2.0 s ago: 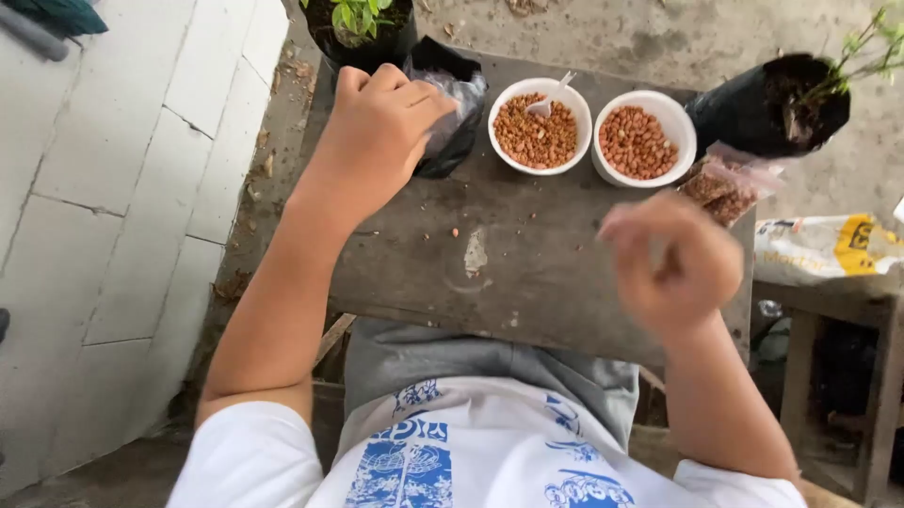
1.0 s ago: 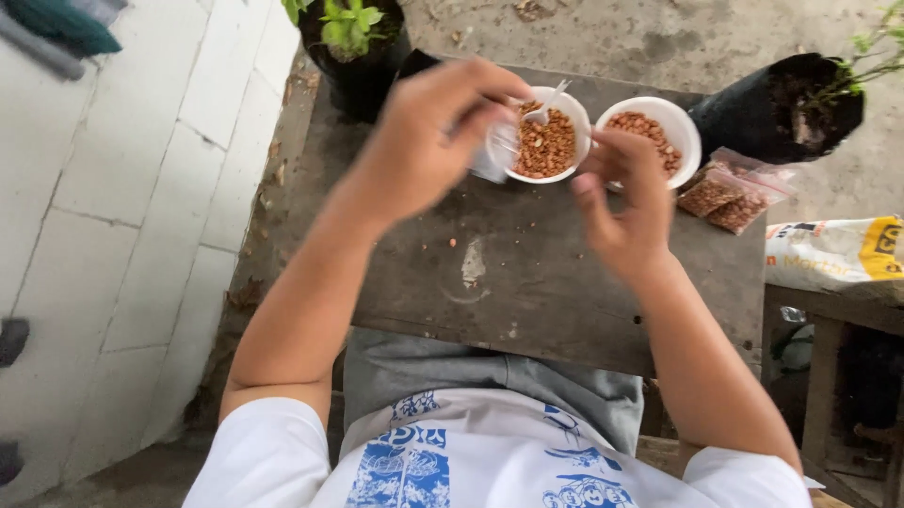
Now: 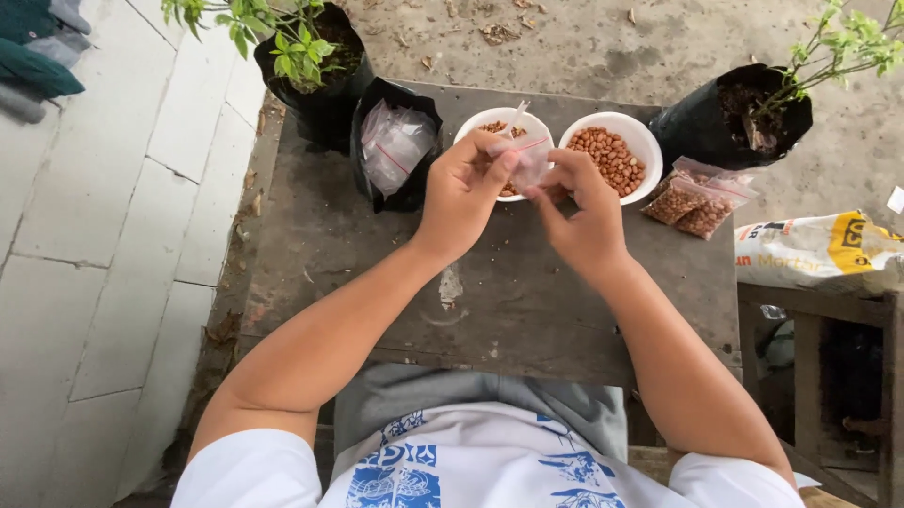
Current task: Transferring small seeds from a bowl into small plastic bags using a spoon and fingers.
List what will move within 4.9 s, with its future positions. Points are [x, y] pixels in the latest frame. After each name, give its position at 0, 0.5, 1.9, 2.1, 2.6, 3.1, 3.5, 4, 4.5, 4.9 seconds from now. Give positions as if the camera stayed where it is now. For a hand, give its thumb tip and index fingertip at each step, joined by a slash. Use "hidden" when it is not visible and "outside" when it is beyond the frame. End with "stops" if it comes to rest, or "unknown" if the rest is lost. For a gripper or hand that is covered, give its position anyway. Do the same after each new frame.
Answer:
small clear zip bag: [524, 161] [535, 162] [512, 173] [516, 171] [515, 177] [523, 180] [522, 188] [521, 236] [525, 247] [516, 250]
left hand: [514, 156]/[514, 161] [544, 182]/[527, 157] [504, 146]/[507, 160] [529, 159]/[526, 165] [517, 150]/[514, 154] [531, 174]/[524, 179] [547, 189]/[542, 186] [528, 191]/[530, 217] [516, 174]/[514, 219] [513, 157]/[509, 218]
right hand: [530, 185]/[550, 158] [538, 183]/[542, 186] [513, 197]/[519, 200] [517, 200]/[527, 202] [514, 204]/[527, 207] [542, 187]/[560, 162] [537, 188]/[536, 184] [532, 210]/[539, 213] [558, 199]/[549, 222] [548, 216]/[543, 226]

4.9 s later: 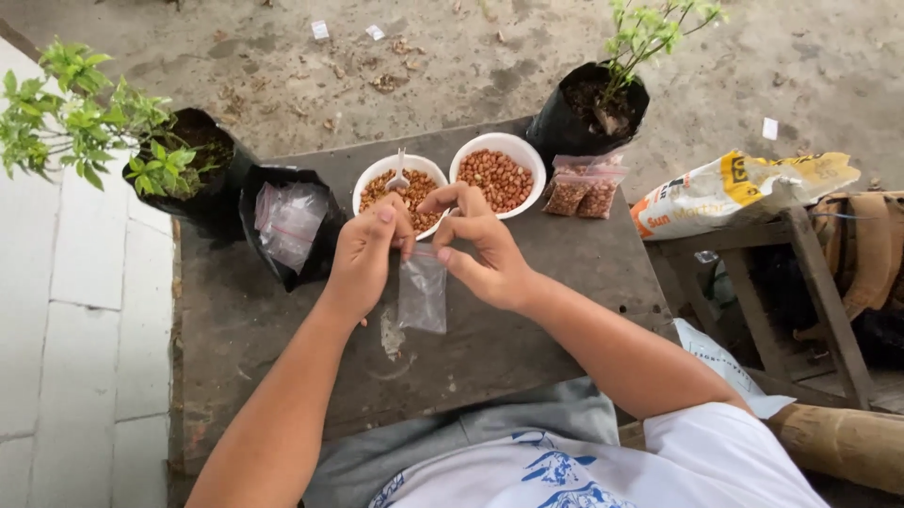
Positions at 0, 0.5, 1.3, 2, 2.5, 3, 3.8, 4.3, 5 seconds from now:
small clear zip bag: [422, 289] [417, 266] [418, 260] [419, 250] [423, 205] [415, 251] [364, 221] [353, 215] [455, 256]
white plastic spoon: [400, 174] [400, 174] [400, 174] [400, 174] [400, 174] [400, 174] [400, 174] [394, 166] [511, 164]
left hand: [390, 207]/[410, 261] [405, 226]/[458, 259] [405, 224]/[449, 252] [414, 225]/[457, 229] [401, 208]/[408, 225] [411, 222]/[454, 222] [341, 199]/[390, 206] [325, 190]/[380, 197] [448, 232]/[480, 246]
right hand: [438, 250]/[442, 259] [449, 241]/[442, 249] [450, 243]/[437, 245] [444, 227]/[444, 227] [470, 176]/[478, 190] [432, 228]/[426, 228] [493, 161]/[491, 157] [395, 167]/[391, 151] [516, 153]/[520, 163]

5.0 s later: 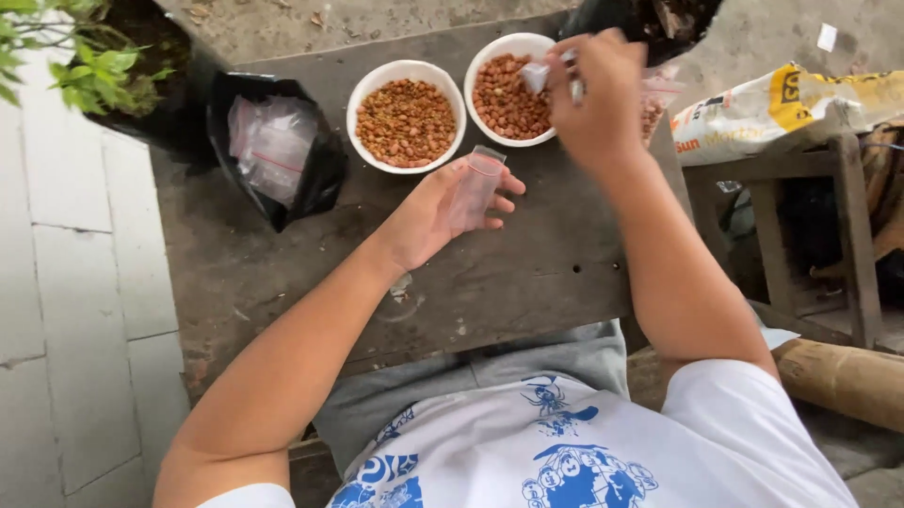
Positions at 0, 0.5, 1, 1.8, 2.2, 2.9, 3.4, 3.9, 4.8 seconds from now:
small clear zip bag: [475, 190] [476, 193] [474, 189] [468, 191] [462, 196] [458, 188] stops
white plastic spoon: [547, 71] [558, 65] [533, 83] [549, 72] [492, 147] [502, 118] [534, 82] [559, 63] [486, 149]
left hand: [468, 160]/[505, 179] [467, 163]/[506, 180] [466, 160]/[501, 175] [458, 154]/[502, 177] [449, 151]/[492, 180] [449, 153]/[493, 175] [447, 149]/[491, 168] [447, 149]/[492, 171] [440, 148]/[494, 169]
right hand: [554, 56]/[558, 69] [579, 41]/[575, 53] [543, 66]/[543, 77] [589, 36]/[571, 52] [505, 105]/[499, 117] [536, 87]/[518, 86] [542, 70]/[536, 74] [600, 34]/[579, 52] [507, 128]/[494, 116]

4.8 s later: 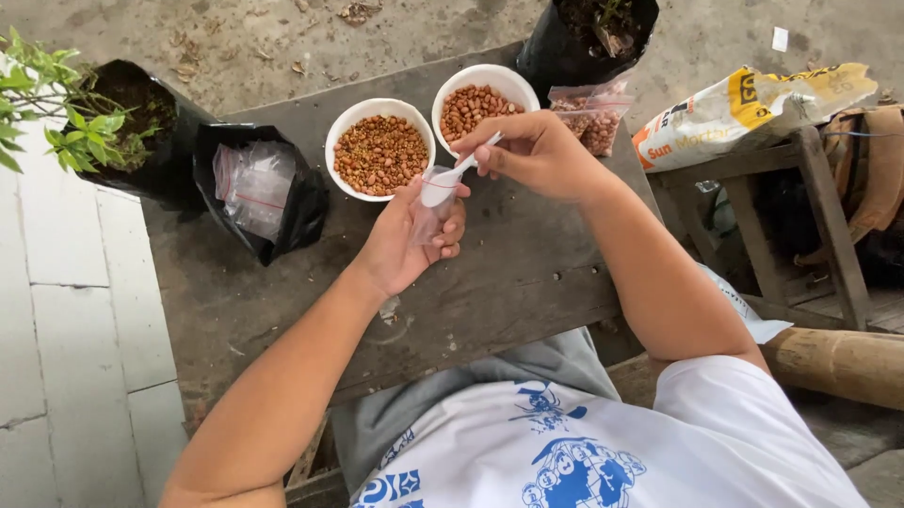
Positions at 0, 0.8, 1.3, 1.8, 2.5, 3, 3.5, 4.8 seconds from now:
white plastic spoon: [455, 174] [512, 103] [523, 90] [512, 90] [444, 183] [467, 140] [489, 111] [456, 168]
right hand: [472, 152]/[460, 143] [526, 87]/[517, 101] [549, 62]/[536, 78] [547, 59]/[530, 79] [457, 153]/[441, 153] [500, 109]/[482, 115] [498, 99]/[489, 105] [471, 134]/[459, 142]

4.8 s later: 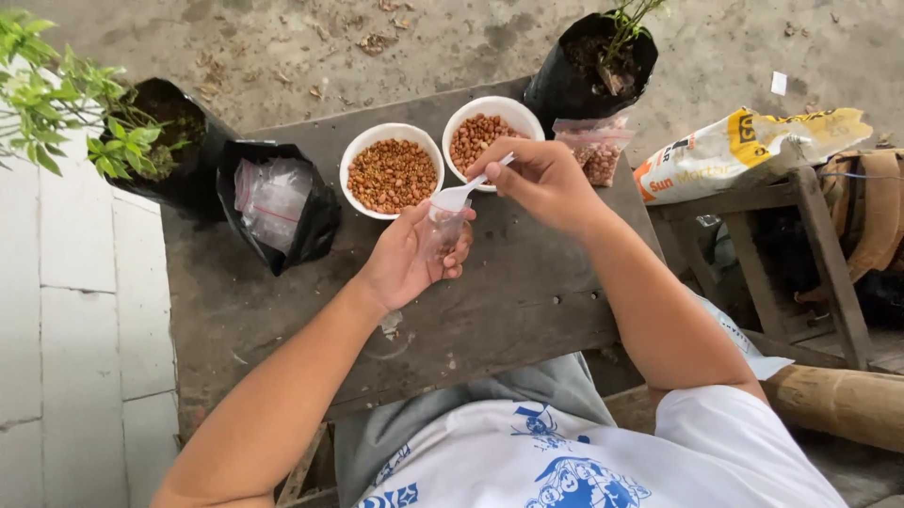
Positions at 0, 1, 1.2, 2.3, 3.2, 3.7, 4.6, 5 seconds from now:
white plastic spoon: [465, 190] [517, 122] [502, 141] [520, 118] [519, 122] [502, 134] [460, 192] [491, 144]
right hand: [480, 160]/[469, 166] [530, 107]/[521, 116] [511, 129]/[507, 136] [548, 95]/[534, 106] [545, 98]/[529, 111] [532, 102]/[518, 119] [483, 168]/[464, 152] [525, 116]/[508, 130]

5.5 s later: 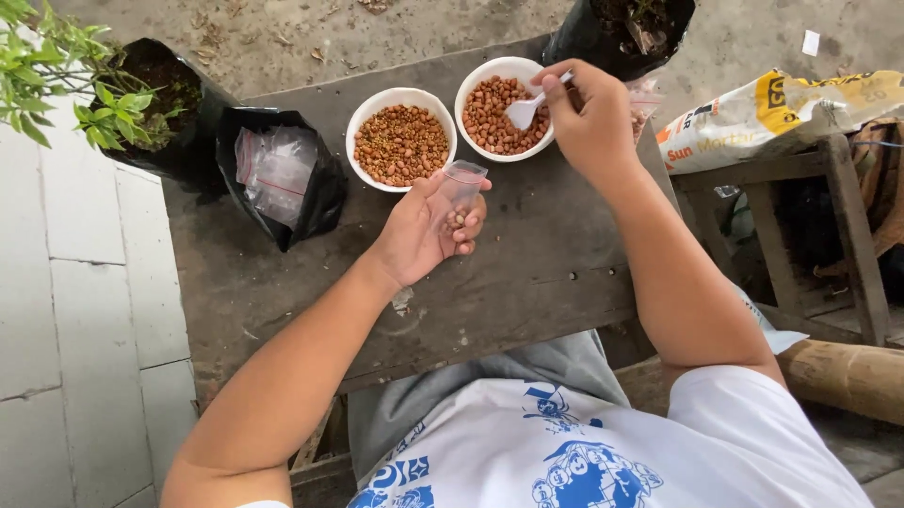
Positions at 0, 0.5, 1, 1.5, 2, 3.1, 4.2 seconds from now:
white plastic spoon: [534, 103] [547, 85] [547, 85] [526, 95] [475, 159] [543, 80] [485, 153]
right hand: [547, 79]/[534, 90] [579, 56]/[560, 66] [572, 61]/[557, 69] [564, 63]/[544, 80] [501, 133]/[486, 128] [573, 57]/[558, 70] [507, 116]/[497, 127]

